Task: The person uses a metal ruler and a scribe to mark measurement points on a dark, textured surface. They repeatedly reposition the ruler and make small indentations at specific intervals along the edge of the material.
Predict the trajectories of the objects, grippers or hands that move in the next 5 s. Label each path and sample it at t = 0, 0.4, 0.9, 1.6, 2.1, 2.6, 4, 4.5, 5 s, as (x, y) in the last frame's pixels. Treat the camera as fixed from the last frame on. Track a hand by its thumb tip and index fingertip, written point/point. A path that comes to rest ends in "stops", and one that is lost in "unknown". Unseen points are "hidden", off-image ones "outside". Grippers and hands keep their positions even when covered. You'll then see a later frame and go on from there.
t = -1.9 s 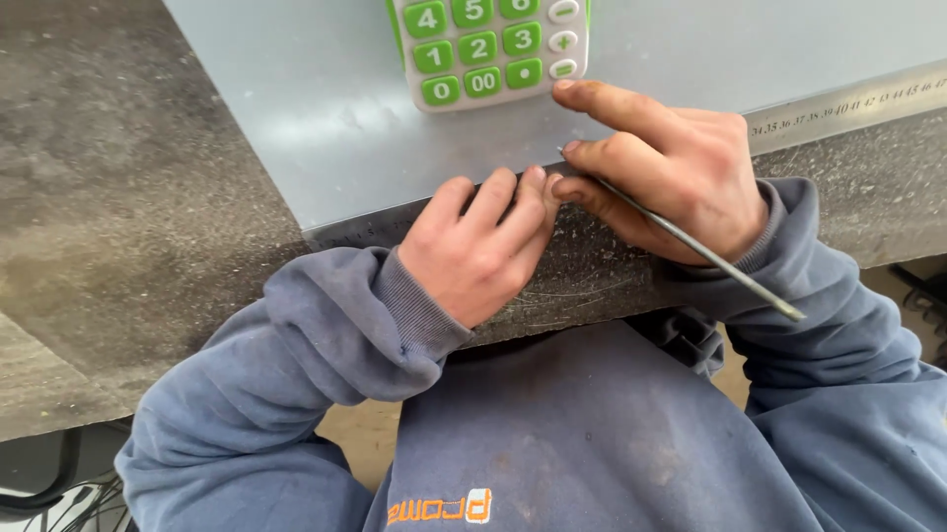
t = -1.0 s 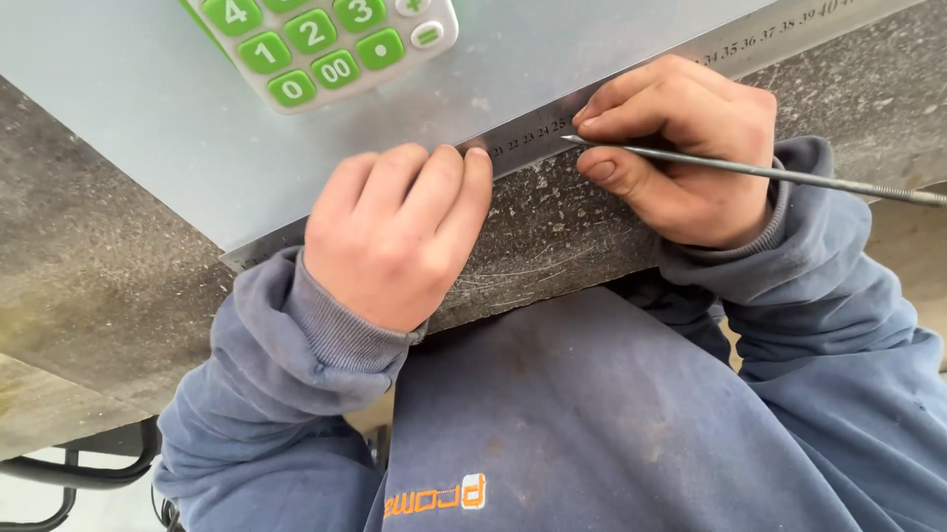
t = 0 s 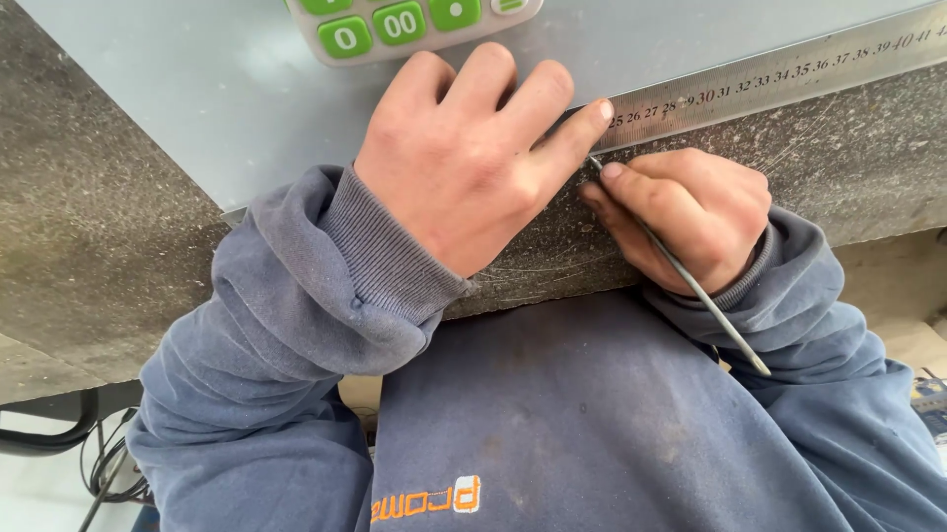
thin metal scribe: (679, 266) (668, 269) (665, 263) (664, 259) (663, 260) (664, 258) (707, 265) (816, 178) (835, 137)
left hand: (553, 155)/(592, 90) (559, 145)/(589, 89) (555, 139)/(589, 77) (551, 144)/(592, 75) (554, 143)/(582, 80) (550, 139)/(577, 82) (546, 150)/(585, 83) (546, 172)/(566, 118) (540, 188)/(569, 107)
right hand: (585, 194)/(610, 179) (587, 181)/(614, 172) (587, 175)/(608, 170) (582, 173)/(604, 165) (587, 176)/(604, 162) (585, 172)/(604, 163) (594, 186)/(621, 179) (586, 131)/(600, 73) (571, 120)/(597, 67)

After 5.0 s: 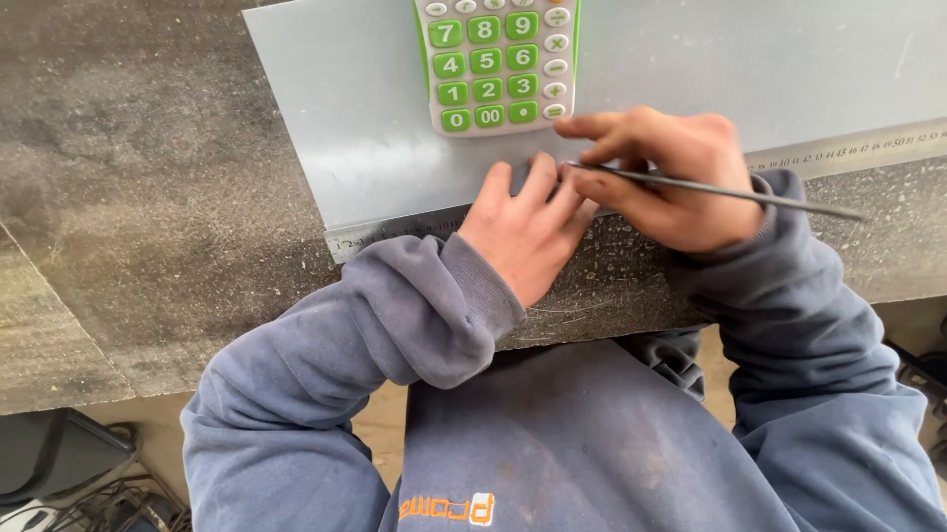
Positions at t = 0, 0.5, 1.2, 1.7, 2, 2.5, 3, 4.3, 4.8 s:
thin metal scribe: (716, 189) (688, 292) (665, 279) (665, 279) (661, 277) stops
left hand: (563, 230)/(582, 183) (560, 204)/(591, 163) (563, 197)/(591, 159) (560, 196)/(589, 157) (564, 194)/(589, 155) (564, 191)/(588, 154) (566, 189)/(589, 155) (567, 183)/(578, 148) (567, 183)/(577, 150)
right hand: (587, 180)/(601, 155) (615, 240)/(635, 227) (605, 222)/(621, 220) (603, 223)/(622, 221) (601, 222)/(618, 219) stops

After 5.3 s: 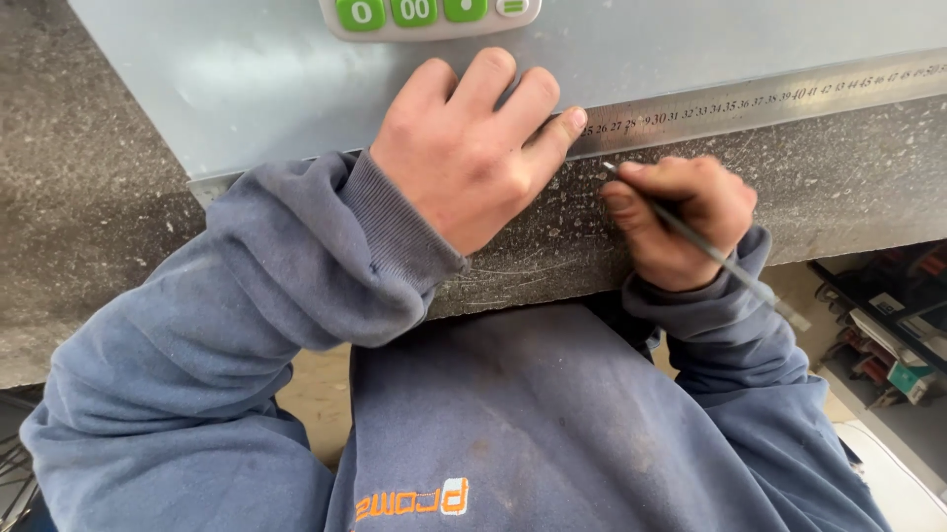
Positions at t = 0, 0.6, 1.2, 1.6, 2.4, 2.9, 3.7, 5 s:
thin metal scribe: (706, 245) (762, 211) (686, 186) (773, 246) (691, 291) (661, 277) (652, 263) (654, 258)
left hand: (539, 149)/(563, 104) (526, 152)/(559, 123) (593, 345)/(555, 318) (583, 313)/(563, 298) (551, 223)/(568, 196) (561, 233)/(566, 192) (553, 222)/(567, 181) (554, 220)/(561, 178)
right hand: (603, 189)/(634, 183) (599, 154)/(630, 110) (560, 161)/(593, 105) (621, 206)/(658, 158) (611, 216)/(634, 198) (588, 194)/(610, 184) (583, 178)/(603, 167) (583, 178)/(602, 170)

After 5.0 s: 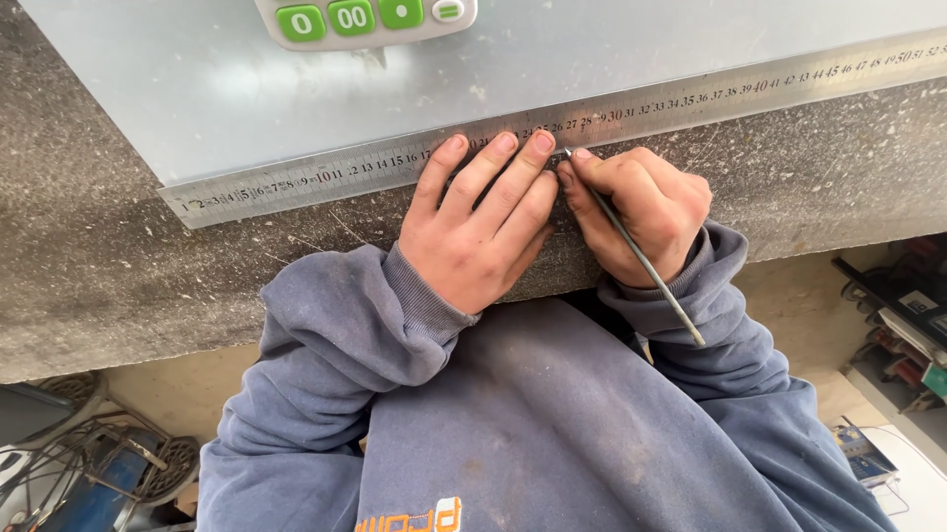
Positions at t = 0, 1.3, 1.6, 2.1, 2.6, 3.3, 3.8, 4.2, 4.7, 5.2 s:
thin metal scribe: (635, 247) (745, 232) (693, 195) (619, 164) (734, 246) (652, 243) (653, 235) (650, 231) stops
left hand: (539, 212)/(542, 171) (544, 224)/(550, 174) (544, 224)/(550, 177) (545, 232)/(551, 180) (540, 224)/(550, 174) (549, 198)/(562, 169) stops
right hand: (564, 170)/(581, 162) (612, 158)/(636, 147) (559, 154)/(577, 132) (502, 128)/(530, 98) (630, 178)/(656, 161) (580, 168)/(599, 158) (582, 161)/(606, 151) (580, 158)/(601, 145) (581, 154)/(601, 157) (578, 155)/(599, 163)

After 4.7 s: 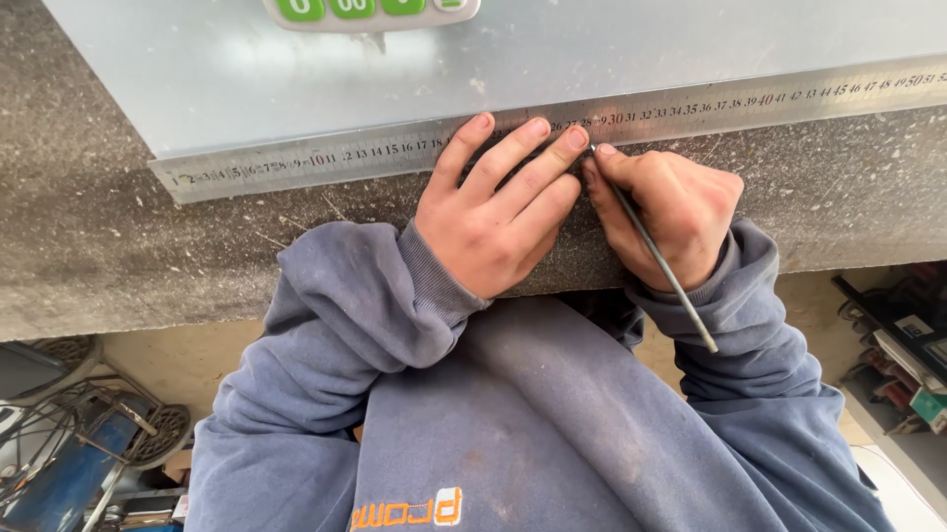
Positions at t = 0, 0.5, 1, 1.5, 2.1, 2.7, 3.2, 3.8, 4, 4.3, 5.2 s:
thin metal scribe: (654, 248) (649, 252) (701, 242) (833, 163) (835, 160) (839, 153) (844, 150) outside (938, 229) (664, 189) (745, 253)
left hand: (548, 198)/(561, 179) (548, 205)/(565, 173) (552, 207)/(565, 178) (563, 200)/(573, 169) (563, 195)/(575, 161) (566, 191)/(578, 160) (569, 191)/(579, 161) (568, 192)/(578, 159) (564, 191)/(575, 155) (573, 226)/(588, 205) (571, 178)/(597, 127)
right hand: (588, 165)/(609, 169) (585, 166)/(607, 175) (608, 165)/(630, 165) (819, 89)/(847, 43) (816, 103)/(850, 60) (828, 93)/(860, 59) (840, 92)/(865, 58) outside (919, 125)/(923, 76) (603, 144)/(593, 91) (658, 187)/(671, 158)

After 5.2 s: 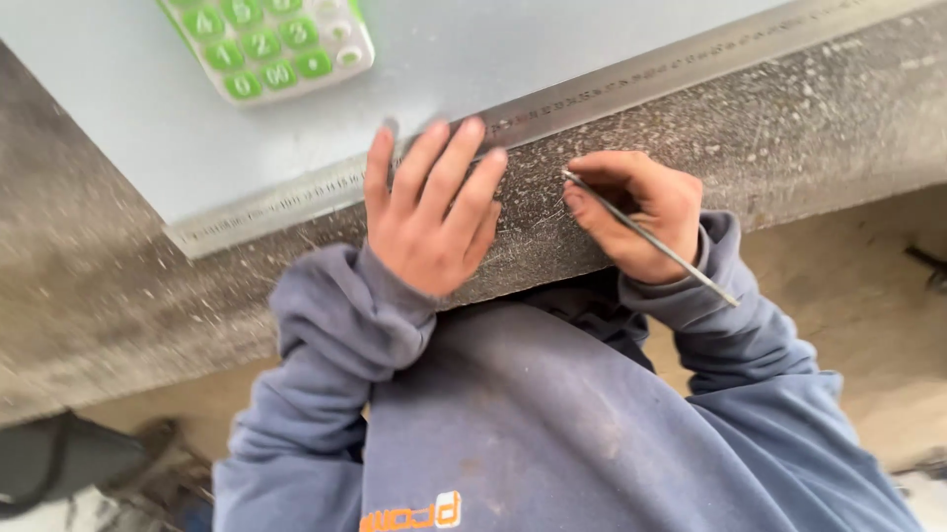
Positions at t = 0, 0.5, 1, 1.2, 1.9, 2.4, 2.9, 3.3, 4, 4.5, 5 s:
thin metal scribe: (651, 238) (611, 233) (603, 226) (600, 226) (596, 219) (598, 219) (600, 217) (601, 221) (600, 213) stops
left hand: (488, 196)/(491, 152) (495, 179)/(509, 129) (496, 173)/(504, 125) (499, 174)/(506, 125) (497, 168)/(511, 121) (500, 166)/(511, 119) (498, 164)/(509, 117) (498, 164)/(509, 117) (497, 162)/(509, 117) (494, 170)/(514, 115) (496, 166)/(516, 108)
right hand: (567, 193)/(571, 167) (542, 176)/(569, 169) (532, 167)/(563, 170) (532, 166)/(561, 169) (531, 161)/(557, 164) (530, 160)/(560, 165) (532, 160)/(562, 162) (534, 160)/(567, 168) (531, 155)/(563, 159) (534, 158)/(565, 165) (529, 150)/(561, 157)

